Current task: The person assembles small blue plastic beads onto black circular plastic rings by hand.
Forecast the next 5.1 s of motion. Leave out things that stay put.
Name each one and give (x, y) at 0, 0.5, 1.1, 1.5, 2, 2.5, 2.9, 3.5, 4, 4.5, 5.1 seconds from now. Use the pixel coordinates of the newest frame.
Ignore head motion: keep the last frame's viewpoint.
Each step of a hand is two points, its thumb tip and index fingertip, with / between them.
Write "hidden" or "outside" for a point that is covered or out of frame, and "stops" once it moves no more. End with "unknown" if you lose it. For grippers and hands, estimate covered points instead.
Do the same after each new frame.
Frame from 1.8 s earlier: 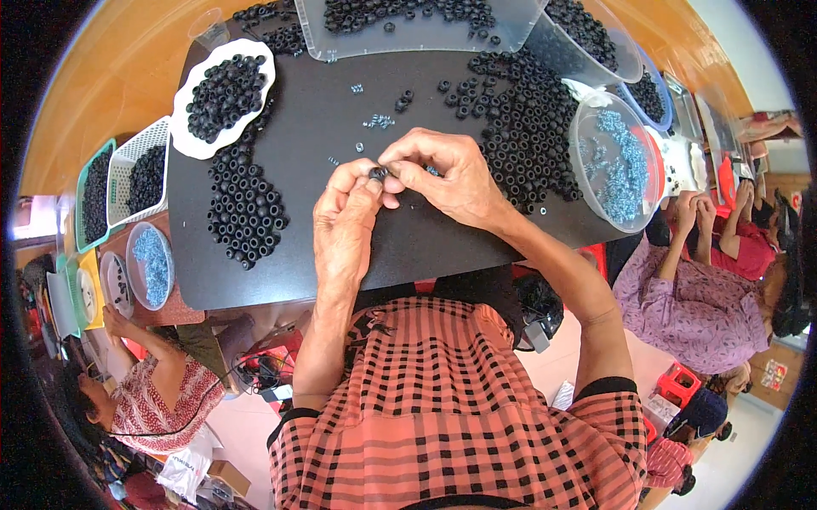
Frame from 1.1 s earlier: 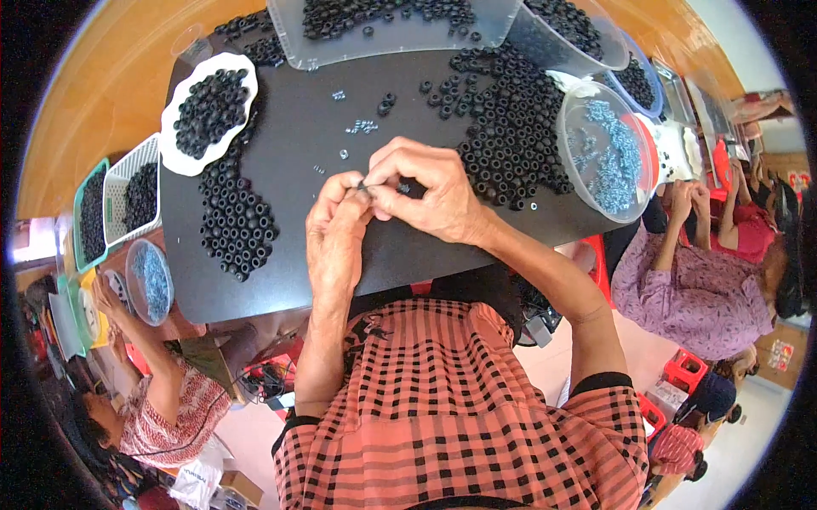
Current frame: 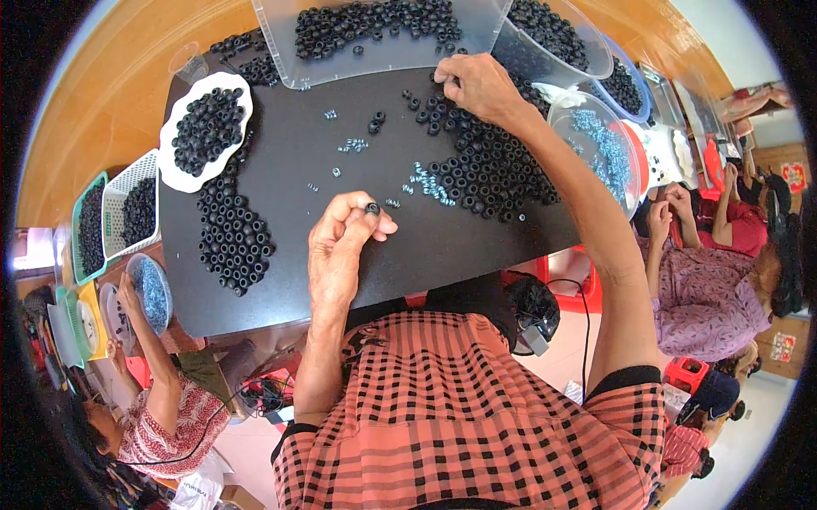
right hand: (449, 82)/(443, 76) (407, 86)/(406, 77) (369, 200)/(359, 196) (377, 197)/(366, 193) (377, 202)/(364, 198) (377, 208)/(366, 192) (378, 223)/(370, 194) (379, 223)/(372, 194) (376, 221)/(368, 196) (377, 213)/(370, 185) (378, 213)/(370, 182)

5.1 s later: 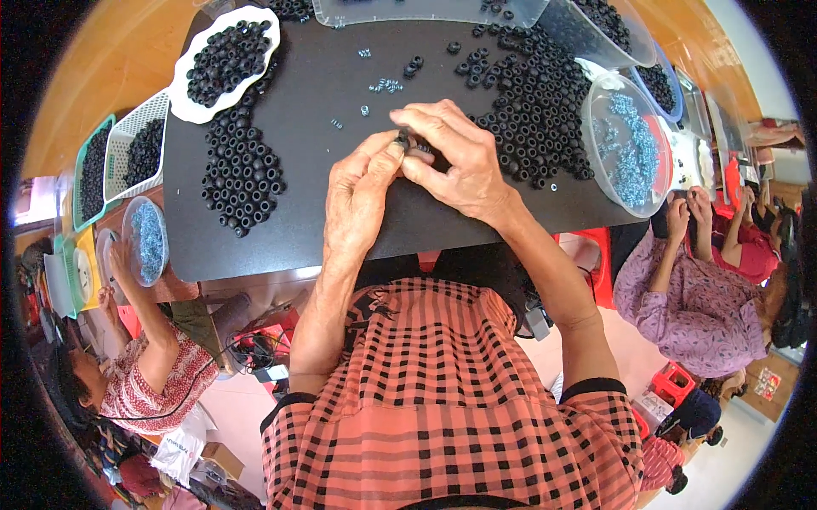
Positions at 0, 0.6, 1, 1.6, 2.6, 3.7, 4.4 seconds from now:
black plastic ring: (402, 142) (396, 152) (407, 159) (402, 155) (402, 150) (411, 157) (417, 139)
left hand: (391, 147)/(410, 137) (398, 162)/(393, 143) (398, 162)/(412, 158) (397, 160)/(409, 153) (399, 157)/(413, 149) (392, 161)/(409, 152) (369, 143)/(398, 141)
right hand: (404, 159)/(401, 123) (413, 156)/(407, 142) (423, 155)/(423, 147) (414, 160)/(414, 139) (416, 153)/(405, 137) (410, 164)/(407, 138) (413, 152)/(412, 127)

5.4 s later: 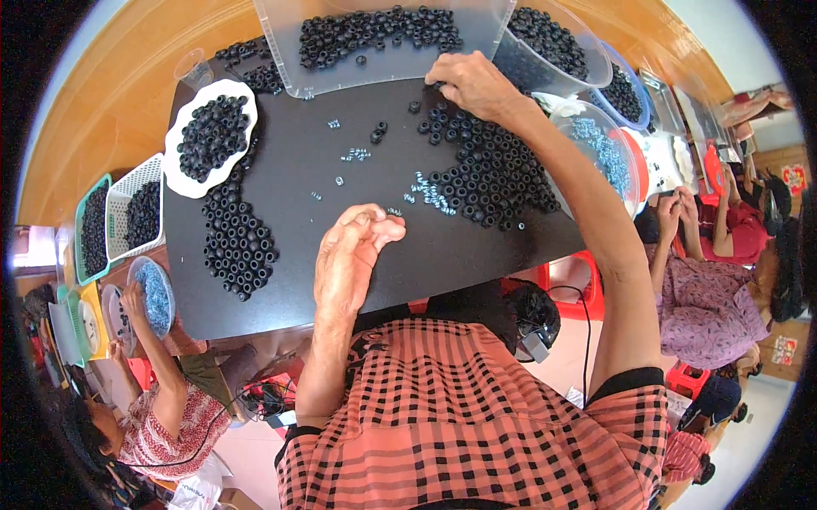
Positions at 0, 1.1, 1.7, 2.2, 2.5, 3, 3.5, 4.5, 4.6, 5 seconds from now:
black plastic ring: hidden (378, 219) (387, 226) (396, 236) (395, 236) (386, 236) (390, 234) (394, 232) (394, 231) hidden
black plastic ring: hidden hidden hidden hidden hidden hidden (452, 78) (445, 87) (441, 98) (453, 118)
left hand: (358, 217)/(379, 213) (373, 220)/(385, 210) (389, 226)/(400, 214) (390, 237)/(402, 231) (390, 242)/(400, 233) (384, 241)/(392, 230) (385, 236)/(398, 230) (390, 235)/(401, 231) (389, 235)/(400, 231) (416, 162)/(416, 142)
right hand: (445, 84)/(431, 75) (390, 224)/(392, 211) (401, 222)/(400, 213) (410, 244)/(417, 231) (409, 238)/(412, 229) (434, 168)/(435, 159) (462, 80)/(457, 74) (444, 98)/(440, 81) (438, 112)/(436, 94) (448, 129)/(449, 109)

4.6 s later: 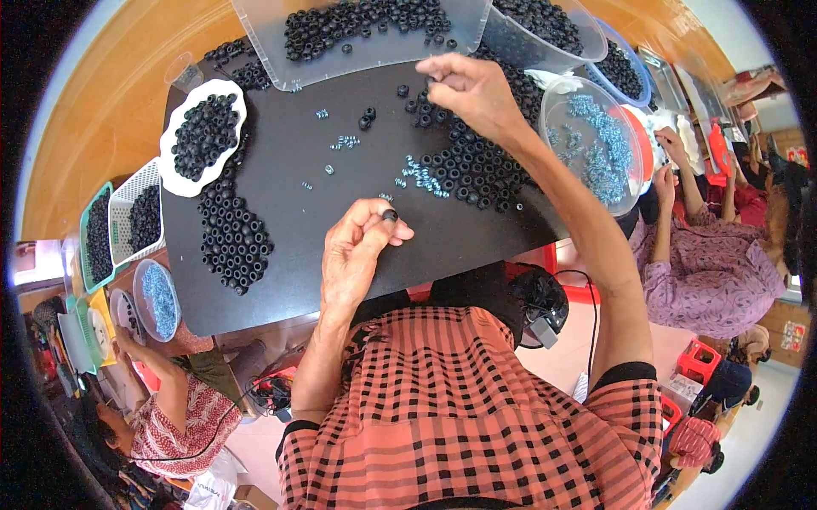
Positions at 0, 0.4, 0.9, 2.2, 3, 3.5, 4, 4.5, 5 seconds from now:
black plastic ring: (433, 79) (445, 98) (422, 113) (411, 142) (415, 145) (416, 143) (415, 142) (417, 136) (415, 134)
left hand: (384, 220)/(395, 215) (409, 144)/(409, 125) (415, 129)/(411, 111) (404, 152)/(406, 136) (411, 152)/(410, 149) (408, 138)/(416, 149) (404, 137)/(415, 152) (415, 147)/(417, 129) (416, 145)/(416, 127)
right hand: (431, 93)/(428, 76) (441, 109)/(441, 89) (427, 125)/(427, 106) (426, 145)/(427, 136) stops

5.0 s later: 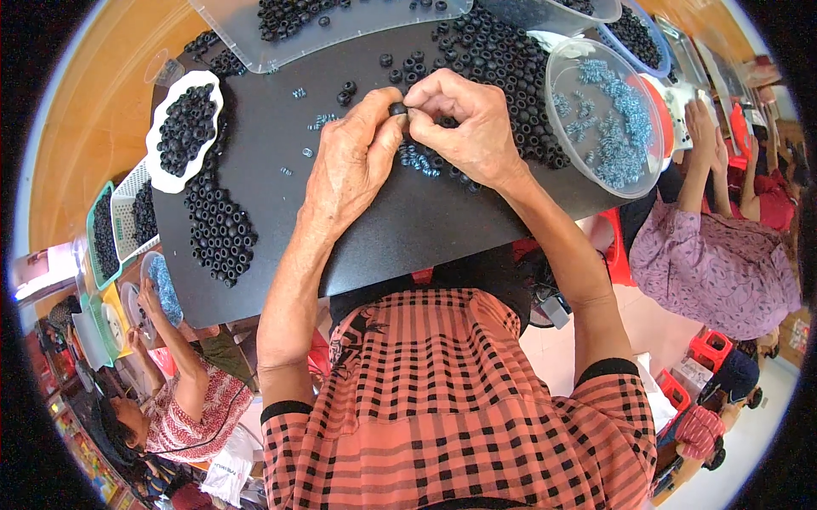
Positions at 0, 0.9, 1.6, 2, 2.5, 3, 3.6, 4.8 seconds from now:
black plastic ring: (397, 108) (333, 79) hidden hidden hidden hidden hidden hidden
black plastic ring: hidden hidden hidden (451, 40) (398, 71) (325, 56) hidden hidden
left hand: (397, 120)/(397, 101) (334, 83)/(342, 78) (409, 112)/(409, 92) (423, 115)/(422, 90) (385, 73)/(396, 76) (325, 57)/(338, 56) (411, 103)/(411, 84) (389, 89)/(385, 74)
right hand: (409, 119)/(412, 104) (393, 96)/(395, 86) (472, 67)/(470, 60) (457, 42)/(445, 29) (403, 82)/(394, 65) (425, 72)/(429, 61) (468, 27)/(463, 17) (436, 28)/(437, 18)

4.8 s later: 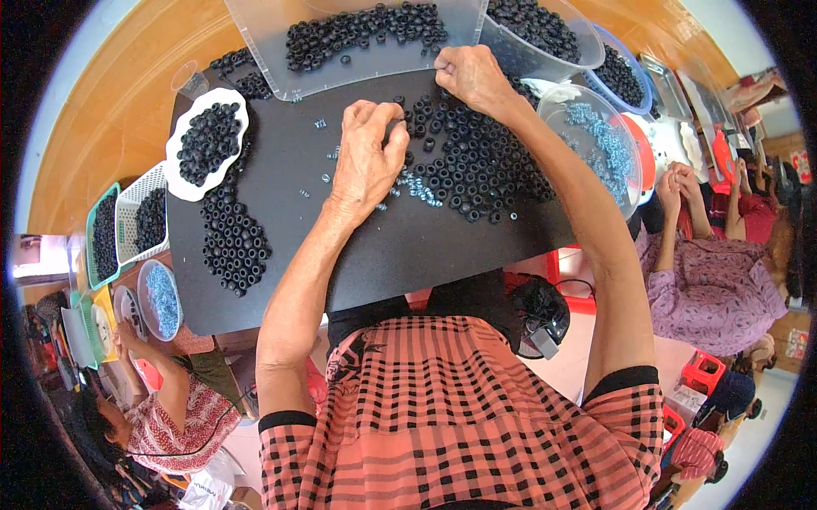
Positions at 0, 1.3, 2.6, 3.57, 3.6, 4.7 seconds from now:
black plastic ring: hidden hidden (365, 149) (362, 220) (364, 217) (369, 229)
left hand: (399, 129)/(396, 115) (322, 92)/(334, 85) (352, 225)/(359, 217) (354, 222)/(363, 208) (353, 222)/(362, 209) (364, 238)/(372, 222)
right hand: (441, 74)/(441, 66) (442, 185)/(443, 184) (371, 160)/(363, 142) (371, 213)/(360, 200) (370, 206)/(361, 193) (347, 106)/(343, 97)

